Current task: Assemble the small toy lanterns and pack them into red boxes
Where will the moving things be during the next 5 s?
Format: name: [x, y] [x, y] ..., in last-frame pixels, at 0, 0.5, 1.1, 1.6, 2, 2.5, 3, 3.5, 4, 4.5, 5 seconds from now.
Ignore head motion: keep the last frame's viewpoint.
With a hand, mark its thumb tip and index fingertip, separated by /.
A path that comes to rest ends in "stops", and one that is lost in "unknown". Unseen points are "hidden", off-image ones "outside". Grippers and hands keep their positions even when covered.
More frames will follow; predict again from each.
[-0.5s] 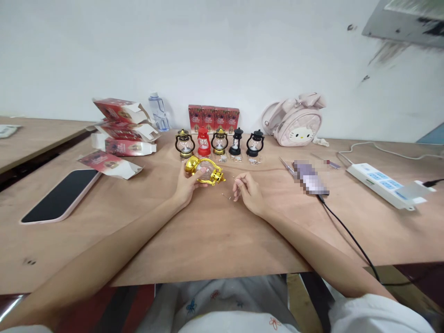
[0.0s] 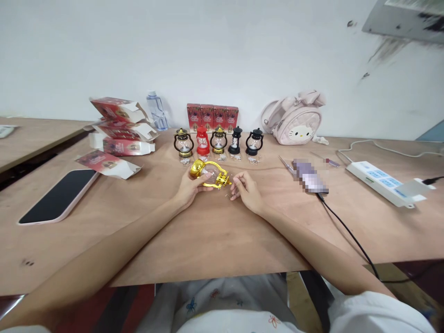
thin wire lantern handle: [230, 189] [230, 189] [230, 190] [229, 192] [228, 192] [228, 190] [227, 186] [231, 188] [232, 189] [231, 187] [235, 179]
left hand: [213, 174]/[206, 167] [214, 174]/[207, 168] [209, 169]/[209, 169] [214, 174]/[210, 171] [215, 175]/[211, 172] [211, 174]/[210, 170] [208, 173]/[210, 169] [210, 174]/[212, 170] [210, 178]/[216, 174] [208, 179]/[214, 176] [206, 168]/[210, 168]

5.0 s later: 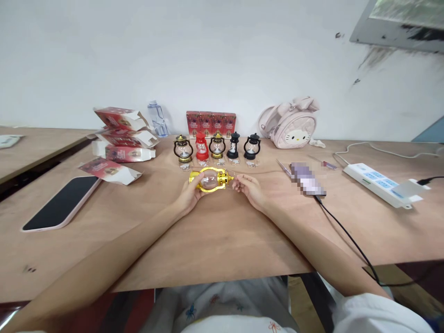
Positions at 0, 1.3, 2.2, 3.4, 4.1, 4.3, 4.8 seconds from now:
gold toy lantern: [210, 179] [215, 178] [224, 182] [253, 173] stops
red cardboard box: [110, 170] [110, 170] [110, 170] [105, 165] [187, 191] [186, 187] [201, 181]
thin wire lantern handle: [234, 183] [240, 176] hidden hidden hidden hidden hidden
left hand: [205, 173]/[209, 173] [212, 178]/[211, 175] [219, 185]/[218, 180] [138, 156]/[133, 149] [219, 204]/[218, 206] [220, 204]/[224, 199] [214, 205]/[214, 194]
right hand: [237, 176]/[236, 183] [246, 169]/[244, 173] [227, 187]/[234, 175] [235, 196]/[235, 188] [219, 208]/[212, 199] [222, 199]/[218, 197] [231, 189]/[226, 197]

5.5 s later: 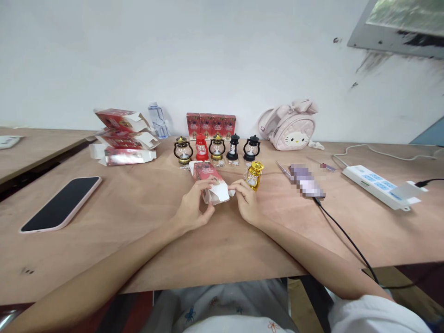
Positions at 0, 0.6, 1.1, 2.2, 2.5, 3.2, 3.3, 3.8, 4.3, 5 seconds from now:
red cardboard box: [210, 180] [211, 180] [211, 182] [210, 179] [210, 179] [212, 180] [212, 180] [210, 182] [219, 184] [199, 195]
left hand: [210, 202]/[213, 189] [205, 203]/[211, 204] [205, 202]/[212, 201] [205, 203]/[217, 197] [204, 204]/[218, 195] [207, 206]/[220, 200] [209, 206]/[220, 201] [206, 198]/[223, 195] [213, 207]/[221, 206] [213, 203]/[222, 198]
right hand: [236, 191]/[224, 194] [228, 198]/[224, 197] [231, 201]/[225, 197] [225, 200]/[224, 194] [225, 200]/[223, 197] [223, 198]/[225, 199] [224, 196]/[226, 199] [228, 205]/[220, 197] [226, 200]/[223, 205] [230, 198]/[229, 187]

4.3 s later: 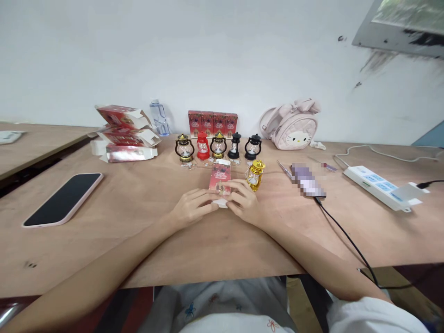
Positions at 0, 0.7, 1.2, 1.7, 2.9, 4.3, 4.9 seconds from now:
red cardboard box: [220, 182] [200, 192] [193, 192] [190, 194] [208, 194] [211, 186] [213, 185]
left hand: [214, 205]/[222, 204] [214, 201]/[223, 196] [218, 204]/[216, 189] [219, 204]/[218, 194] [224, 228]/[222, 207] [216, 197]/[203, 172] [213, 199]/[199, 171]
right hand: [227, 198]/[224, 203] [231, 196]/[230, 185] [227, 197]/[220, 188] [221, 200]/[222, 195] [230, 189]/[216, 177] [217, 204]/[224, 173] [245, 174]/[256, 158]

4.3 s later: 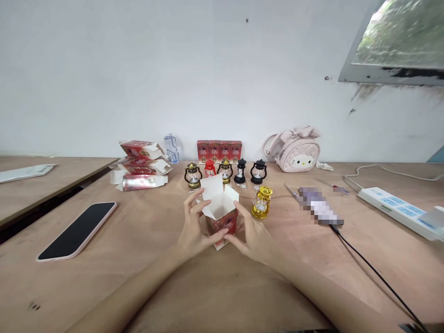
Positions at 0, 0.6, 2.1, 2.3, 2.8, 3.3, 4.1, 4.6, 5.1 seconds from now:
gold toy lantern: [262, 203] [261, 199] [226, 201] [226, 203] [229, 206] [228, 211] hidden hidden hidden
red cardboard box: [221, 216] [223, 214] [222, 217] [224, 217] [225, 215] [226, 221] [225, 222] [239, 174] [210, 140]
left hand: [226, 227]/[213, 201] [223, 229]/[209, 199] [226, 232]/[209, 195] [227, 233]/[205, 195] [226, 232]/[223, 202] [226, 235]/[223, 207] [228, 232]/[217, 196] [227, 237]/[226, 219] [226, 239]/[227, 222]
right hand: [227, 235]/[234, 202] [254, 200]/[264, 183] [221, 206]/[222, 199] [222, 208]/[221, 203] [239, 190]/[226, 190] [227, 198]/[227, 169] [221, 225]/[204, 205] [240, 185]/[235, 151] [212, 146]/[208, 126]

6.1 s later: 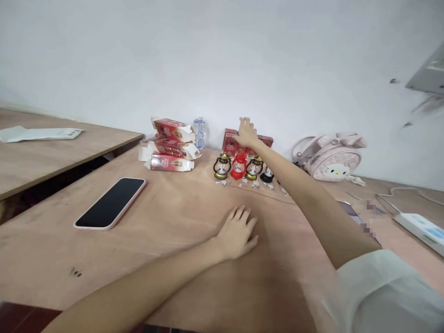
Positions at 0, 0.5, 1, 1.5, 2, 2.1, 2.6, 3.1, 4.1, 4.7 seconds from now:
black toy lantern: [267, 174] [267, 174] [304, 171] [328, 196] [270, 221] [270, 220] [268, 219] [266, 218] [265, 215] [264, 212]
left hand: [257, 238]/[256, 219] [263, 236]/[265, 217] [263, 236]/[264, 218] [261, 232]/[269, 209] [264, 228]/[261, 206] [267, 230]/[261, 208] [265, 231]/[260, 210] [265, 231]/[260, 210] [269, 238]/[256, 214] [266, 226]/[254, 204]
right hand: [236, 136]/[241, 119] [303, 181]/[315, 171] [289, 177]/[295, 171] [319, 198]/[310, 198] [287, 203]/[276, 204] [289, 195]/[283, 193] [290, 193]/[287, 194] [286, 195]/[282, 194] stops

